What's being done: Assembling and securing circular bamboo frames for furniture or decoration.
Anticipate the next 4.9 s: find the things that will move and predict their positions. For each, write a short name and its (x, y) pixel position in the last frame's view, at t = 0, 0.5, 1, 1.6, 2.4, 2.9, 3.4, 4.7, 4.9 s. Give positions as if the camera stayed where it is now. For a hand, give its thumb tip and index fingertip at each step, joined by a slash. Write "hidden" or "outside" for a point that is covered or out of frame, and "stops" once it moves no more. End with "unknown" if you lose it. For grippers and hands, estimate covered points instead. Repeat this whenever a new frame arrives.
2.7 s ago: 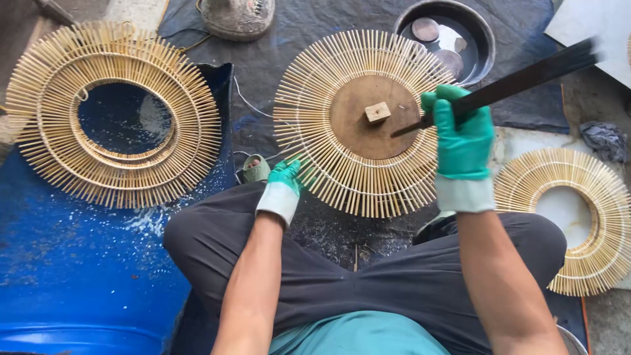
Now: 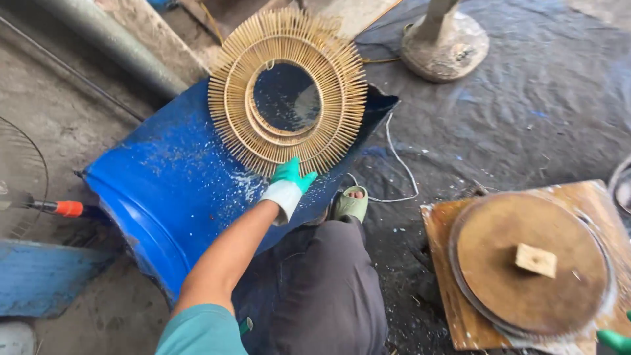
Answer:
large bamboo ring frame: (287, 94) (297, 68) (302, 76) (489, 168) (602, 296) (572, 223) (582, 187) (546, 206) (527, 211)
round wooden turntable with centre block: (532, 262) (532, 262) (532, 262) (532, 262) (532, 262) (532, 262) (518, 201) (510, 213) (499, 215)
left hand: (316, 173)/(297, 154) (333, 126)/(314, 107) (321, 127)/(320, 123) (522, 236)/(537, 239) (491, 292)/(522, 297) (423, 183)/(409, 137) (418, 172)/(404, 163) (480, 165)/(469, 142) (462, 155)/(454, 151)

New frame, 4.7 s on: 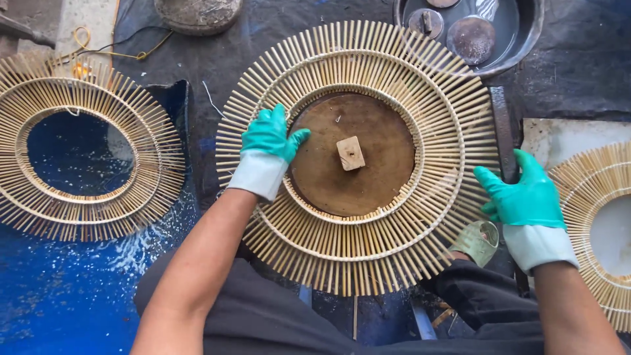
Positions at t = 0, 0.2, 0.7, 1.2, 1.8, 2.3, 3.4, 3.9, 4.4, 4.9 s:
large bamboo ring frame: (355, 156) (351, 158) (354, 162) (339, 141) (350, 133) (359, 147) (346, 164) (341, 164) (342, 158) (345, 166)
long flat metal bar: (510, 182) (498, 185) (497, 163) outside hidden hidden hidden hidden hidden hidden
round wooden turntable with centre block: (351, 154) (348, 155) (353, 160) (343, 139) stops
left hand: (301, 126)/(277, 111) (284, 122)/(276, 122) (292, 133)/(279, 130) (282, 141)/(274, 137) (286, 146)/(281, 147) (293, 142)/(279, 140) (336, 98)/(314, 93) (336, 89)/(323, 89) (342, 89)/(324, 90) (276, 118)/(281, 107)
right hand: (477, 171)/(504, 152) (466, 171)/(488, 156) (468, 164)/(487, 158) outside outside (620, 260)/outside (368, 93)/(394, 91) (350, 94)/(370, 99) (353, 89)/(371, 97) (461, 116)/(473, 109)

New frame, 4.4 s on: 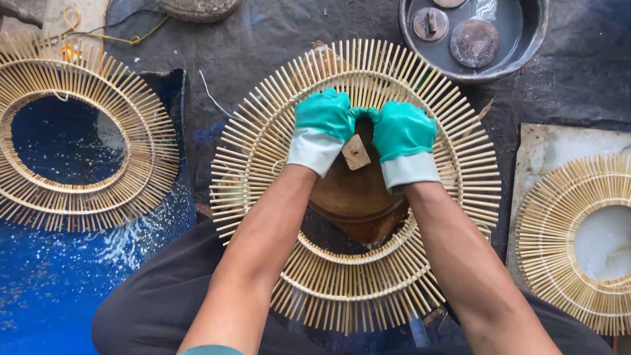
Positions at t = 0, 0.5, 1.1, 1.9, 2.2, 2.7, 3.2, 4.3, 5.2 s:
large bamboo ring frame: (355, 185) (360, 198) (358, 191) (351, 178) (351, 174) (359, 169) (359, 163) (364, 187) (362, 203)
left hand: (361, 114)/(342, 113) (289, 141)/(295, 129) (322, 129)/(305, 129) (308, 134)/(290, 135) (314, 111)/(292, 115) (283, 136)/(288, 129) (239, 160)/(235, 160) (345, 110)/(327, 110) (352, 133)/(345, 127)
right hand: (371, 113)/(390, 122) (491, 163)/(502, 154) (399, 143)/(420, 153) (402, 144)/(423, 154) (406, 137)/(423, 150) (493, 187)/(487, 190) (483, 177)/(488, 189) (389, 122)/(410, 137) (378, 136)/(402, 146)

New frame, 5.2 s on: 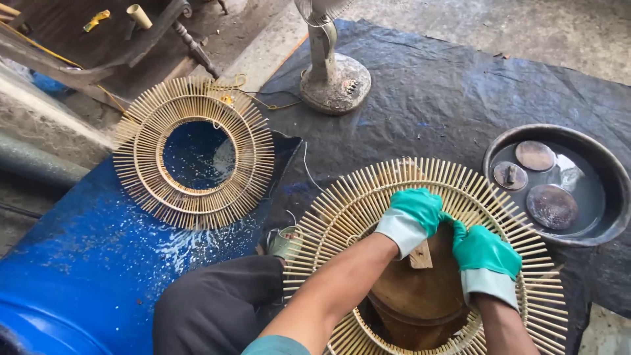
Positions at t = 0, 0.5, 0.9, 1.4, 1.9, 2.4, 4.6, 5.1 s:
large bamboo ring frame: (424, 276) (410, 265) (414, 257) (422, 246) (432, 242) (427, 242) (416, 248) (435, 237)
round wooden turntable with centre block: (419, 266) (419, 266) (419, 266) (419, 266) (419, 266) (419, 266) (432, 259) (453, 261)
left hand: (436, 212)/(431, 207) (437, 201)/(419, 191) (428, 191)/(406, 184) (331, 188)/(320, 166) (327, 201)/(321, 192) (385, 200)/(373, 190) (403, 285)/(399, 225) (408, 278)/(410, 220)
right hand: (455, 224)/(474, 242) (452, 209)/(468, 225) (462, 208)/(477, 230) (533, 320)/(545, 328) (539, 290)/(552, 307) (449, 196)/(475, 206) unknown

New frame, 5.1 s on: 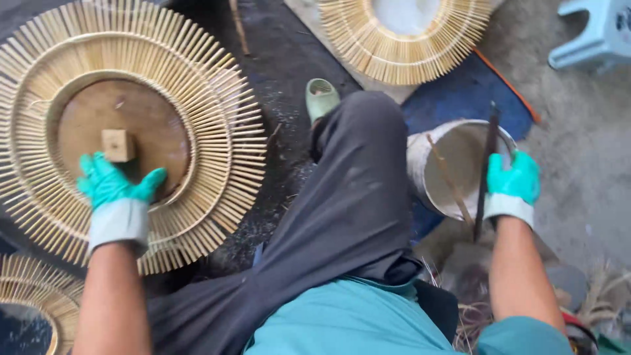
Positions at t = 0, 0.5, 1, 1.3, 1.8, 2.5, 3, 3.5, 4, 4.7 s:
large bamboo ring frame: (123, 133) (125, 128) (135, 145) (129, 145) (136, 143) (113, 140) (127, 152) (127, 151) (123, 146) (121, 151)
long flat metal bar: (486, 173) (503, 173) (411, 195) (193, 169) (212, 192) (220, 177) (232, 213) (215, 188) (214, 179) (243, 186)
round wooden turntable with centre block: (121, 141) (122, 132) (124, 146) (116, 148) (125, 146) (107, 144) (119, 156) stops
left hand: (166, 176)/(97, 152) (167, 170)/(100, 140) (170, 167)/(99, 149) (168, 167)/(92, 146) (162, 173)/(98, 135) (156, 165)/(86, 136) (160, 176)/(95, 144) (163, 172)/(98, 139) (162, 167)/(98, 132) (159, 173)/(102, 132)
right hand: (500, 156)/(514, 155) (501, 155)/(489, 162) (440, 67)/(425, 64) (261, 116)/(256, 93) (247, 146)/(238, 134) (256, 139)/(250, 131) (277, 156)/(269, 145) (237, 147)/(231, 136) (237, 145)/(230, 135) (273, 137)/(265, 131)

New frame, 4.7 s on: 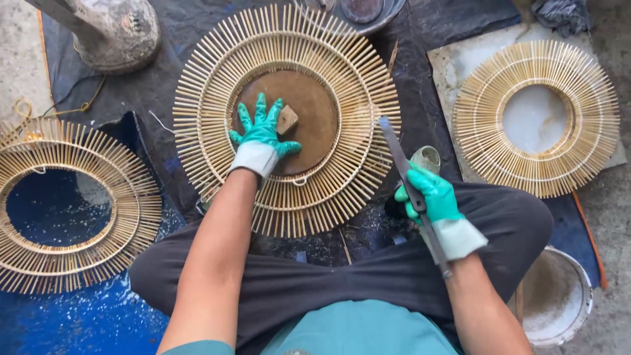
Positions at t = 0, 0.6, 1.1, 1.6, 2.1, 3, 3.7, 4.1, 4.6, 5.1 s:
long flat metal bar: (415, 197) (409, 205) (412, 224) (404, 194) (378, 179) (420, 187) (481, 181) (411, 208) (413, 213) (420, 229)
left hand: (300, 150)/(282, 101) (300, 151)/(274, 102) (297, 154)/(270, 104) (304, 148)/(271, 104) (308, 147)/(272, 101) (307, 148)/(275, 99) (307, 139)/(265, 97) (301, 144)/(269, 95) (297, 147)/(271, 95) (286, 155)/(281, 101)
right hand: (412, 172)/(402, 164) (409, 185)/(399, 179) (409, 192)/(401, 183) (401, 172)/(396, 158) (379, 161)/(373, 150) (415, 164)/(406, 156) (428, 172)/(411, 148) (361, 190)/(354, 175) (364, 195)/(357, 178) (368, 214)/(361, 193)

